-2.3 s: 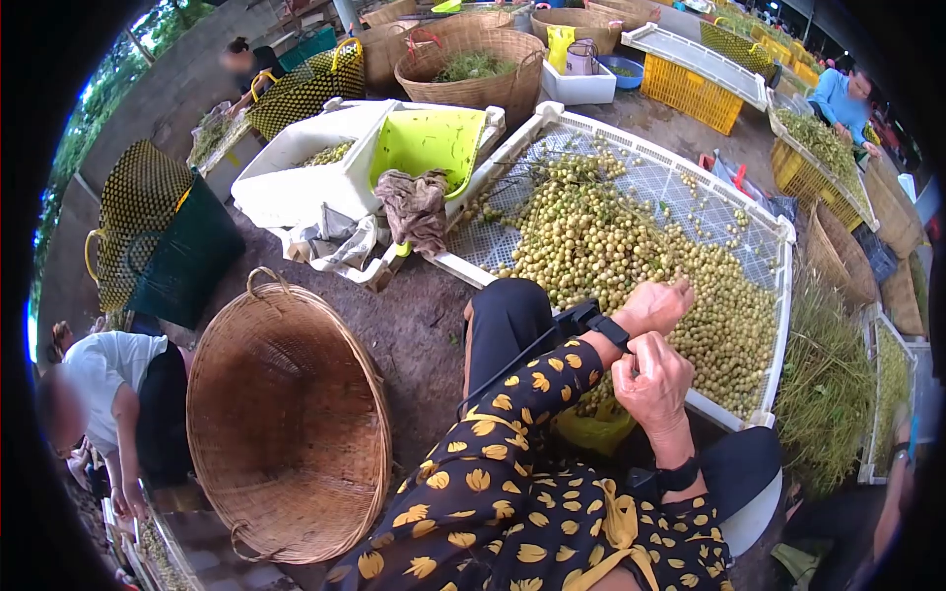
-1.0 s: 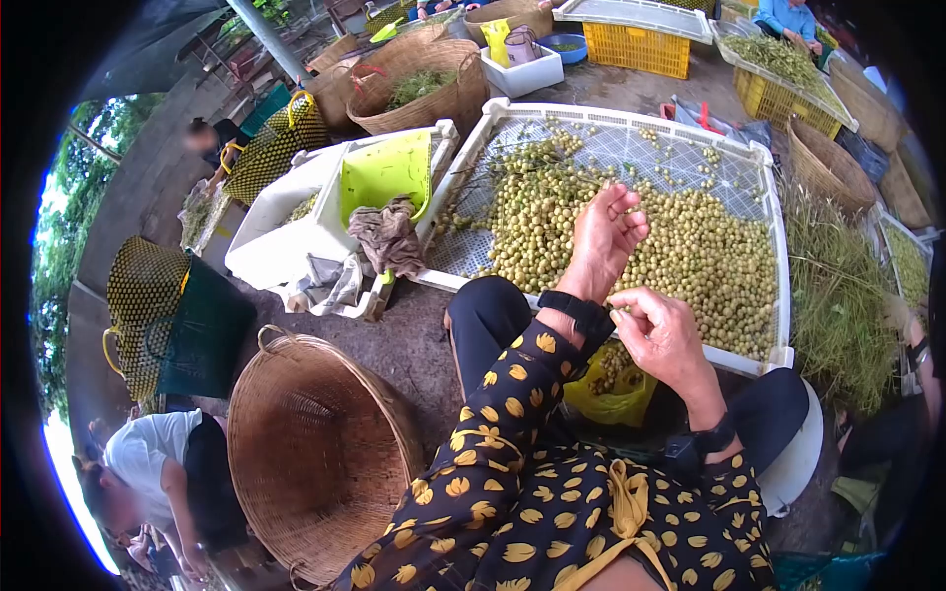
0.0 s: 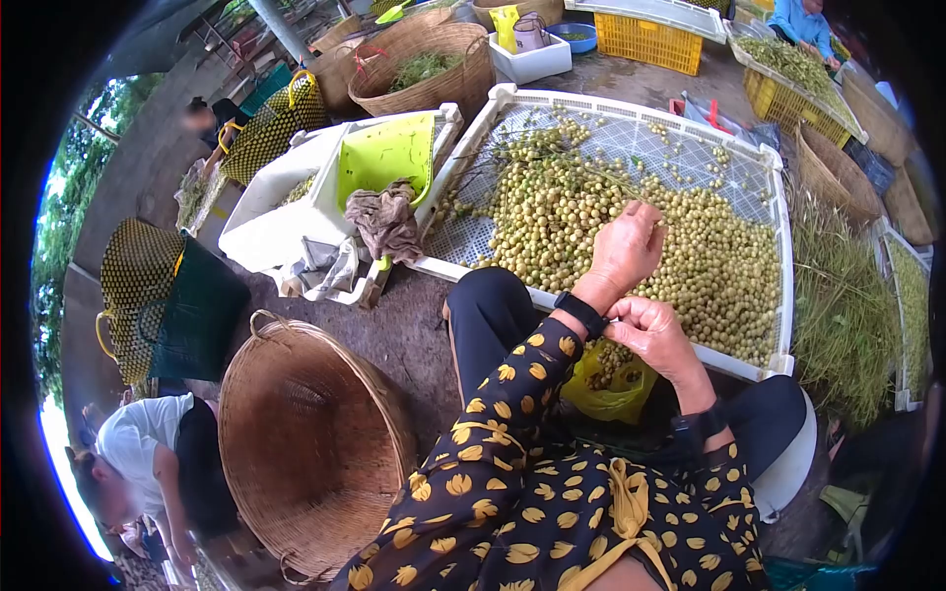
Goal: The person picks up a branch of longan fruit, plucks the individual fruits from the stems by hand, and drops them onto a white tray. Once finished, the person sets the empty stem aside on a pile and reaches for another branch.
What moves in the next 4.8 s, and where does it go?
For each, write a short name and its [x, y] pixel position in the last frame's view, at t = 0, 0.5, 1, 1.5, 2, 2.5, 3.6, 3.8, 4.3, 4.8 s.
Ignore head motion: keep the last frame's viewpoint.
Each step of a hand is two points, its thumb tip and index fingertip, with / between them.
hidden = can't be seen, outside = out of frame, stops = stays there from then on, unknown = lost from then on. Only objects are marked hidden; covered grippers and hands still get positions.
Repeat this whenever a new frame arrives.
small longan sprig: hidden hidden hidden hidden hidden [614, 180] [652, 213] [650, 210] [619, 185] [620, 193]
left hand: [662, 227]/[653, 224] [648, 233]/[644, 225] [635, 229]/[638, 232] [587, 197]/[588, 206] [600, 189]/[600, 184] [610, 197]/[616, 200] [645, 185]/[653, 197] [637, 177]/[646, 189] [605, 159]/[614, 170] [607, 160]/[619, 171]
right hand: [605, 329]/[606, 323] [604, 326]/[605, 326] [625, 303]/[619, 305] [657, 292]/[659, 293] [676, 263]/[681, 262] [689, 236]/[695, 210] [669, 231]/[658, 241] [667, 228]/[660, 234] [672, 229]/[670, 228] [631, 228]/[632, 219]

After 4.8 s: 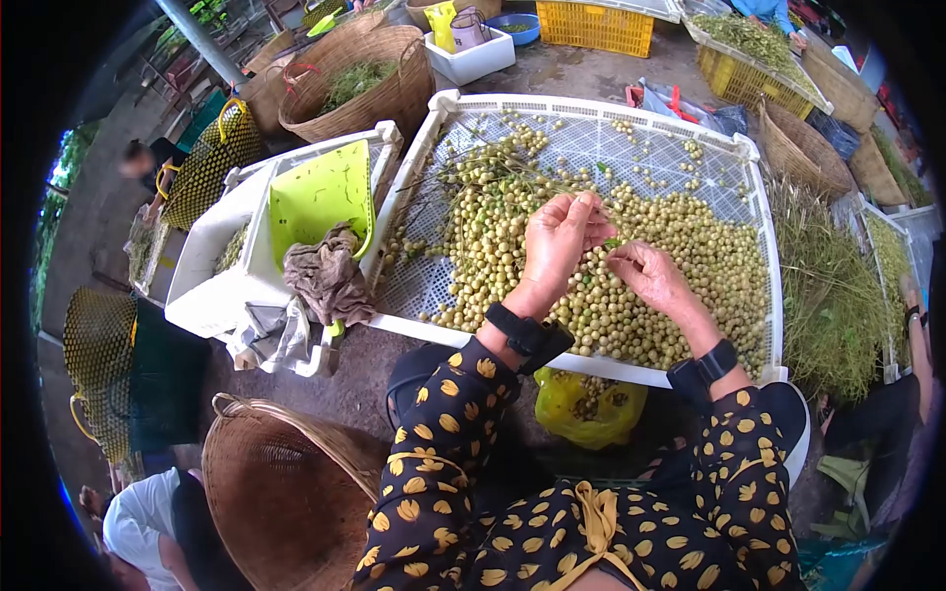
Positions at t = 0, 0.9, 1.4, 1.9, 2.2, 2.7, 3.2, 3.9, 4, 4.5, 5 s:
long longan branch with twigs: hidden hidden hidden [652, 165] [669, 230] [656, 203] [704, 199] [691, 205] [677, 195] [654, 197] [644, 183]
left hand: [586, 194]/[599, 204] [520, 178]/[530, 189] [533, 197]/[546, 205] [603, 219]/[610, 227] [627, 216]/[628, 224] [672, 220]/[649, 217] [718, 213]/[703, 219] [701, 216]/[694, 217] [692, 204]/[688, 211] [669, 212]/[662, 212] [661, 196]/[655, 208]
right hand: [614, 265]/[612, 252] [627, 246]/[636, 207] [604, 223]/[603, 223] [717, 241]/[713, 244] [678, 291]/[677, 288] [649, 315]/[640, 312] [729, 240]/[753, 200] [697, 237]/[695, 230] [694, 238]/[694, 230] [695, 243]/[696, 241] [670, 247]/[678, 223]

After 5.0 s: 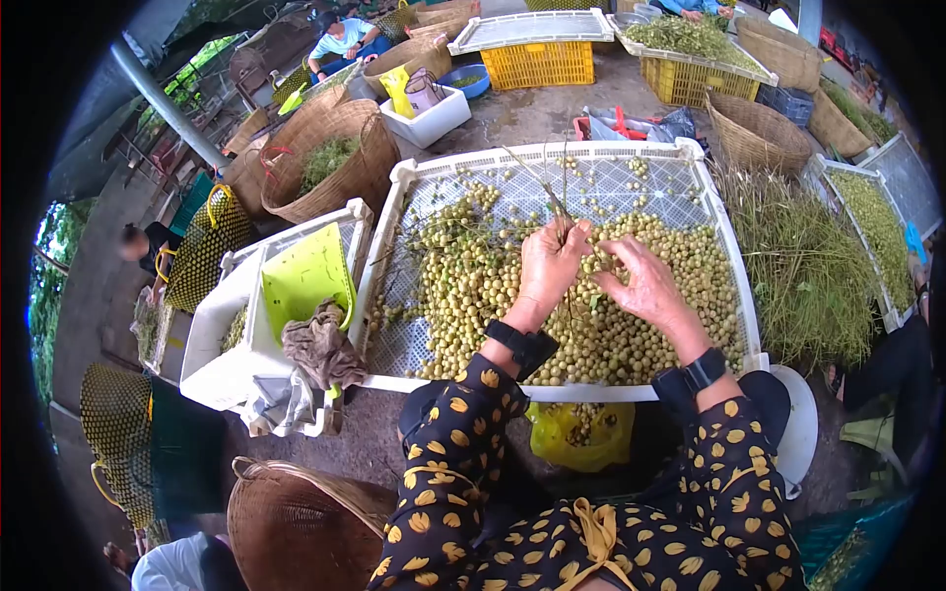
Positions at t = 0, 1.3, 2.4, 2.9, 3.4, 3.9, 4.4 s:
long longan branch with twigs: [566, 219] [566, 227] [537, 222] [548, 227] [555, 229] [562, 232] [550, 221]
left hand: [583, 226]/[583, 239] [582, 227]/[580, 235] [551, 210]/[558, 223] [560, 217]/[566, 230] [564, 215]/[571, 229] [578, 225]/[580, 240] [567, 211]/[572, 224]
right hand: [604, 270]/[608, 246] [609, 264]/[613, 255] [607, 273]/[601, 277] [604, 260]/[596, 263] [573, 286]/[583, 264] [584, 281]/[589, 267] [628, 283]/[645, 246]

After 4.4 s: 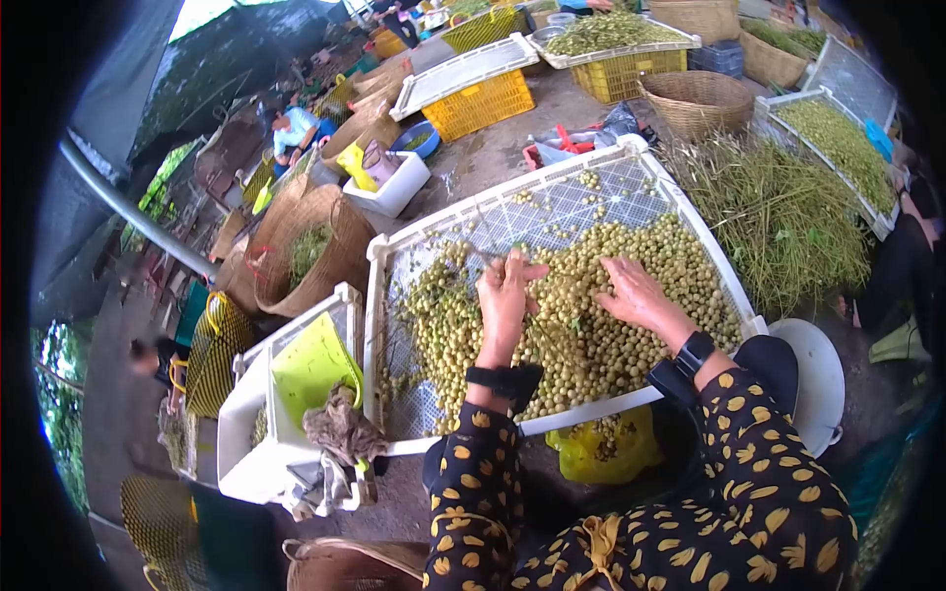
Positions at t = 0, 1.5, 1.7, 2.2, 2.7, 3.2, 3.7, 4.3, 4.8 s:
long longan branch with twigs: [504, 264] [528, 269] [519, 269] [518, 269] [540, 266] [509, 265] [539, 262] [518, 271] [529, 264]
left hand: [515, 251]/[526, 261] [551, 278]/[559, 282] [545, 275]/[554, 278] [538, 265]/[547, 267] [558, 273]/[566, 283] [527, 265]/[536, 269] [556, 272]/[565, 276] [534, 271]/[543, 271] [548, 271]/[555, 275]
right hand: [600, 297]/[606, 256] [585, 305]/[574, 289] [584, 304]/[573, 285] [610, 264]/[604, 258] [579, 299]/[572, 294] [597, 283]/[591, 266] [582, 295]/[576, 298] [597, 274]/[588, 273] [578, 306]/[572, 290]

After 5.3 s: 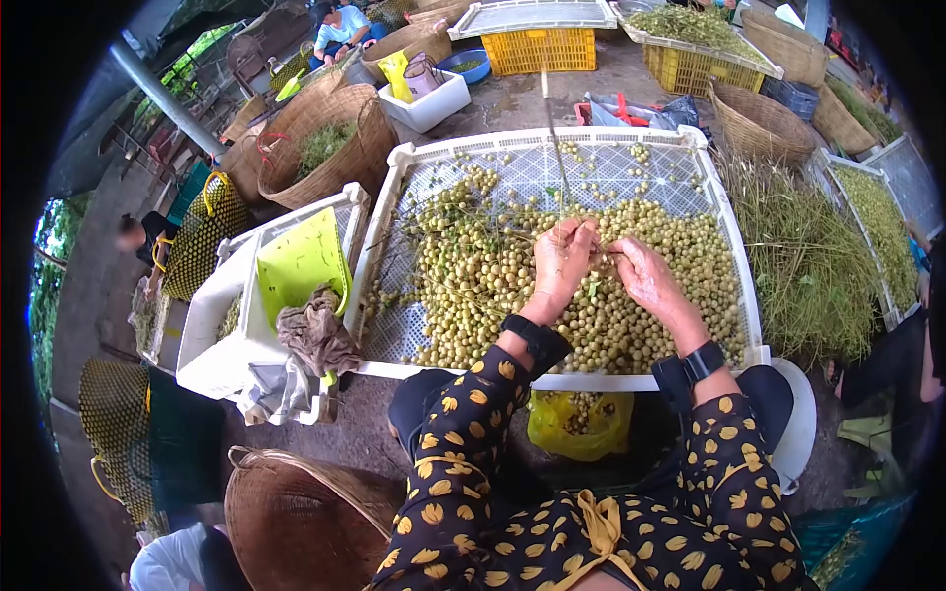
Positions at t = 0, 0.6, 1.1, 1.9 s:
long longan branch with twigs: [571, 213] [561, 208] [534, 200] [608, 215]
left hand: [592, 225]/[596, 228] [580, 215]/[588, 218] [557, 201]/[568, 202] [622, 242]/[633, 244]
right hand: [622, 259]/[616, 250] [613, 265]/[616, 244] [645, 233]/[633, 239] [643, 238]/[638, 237]

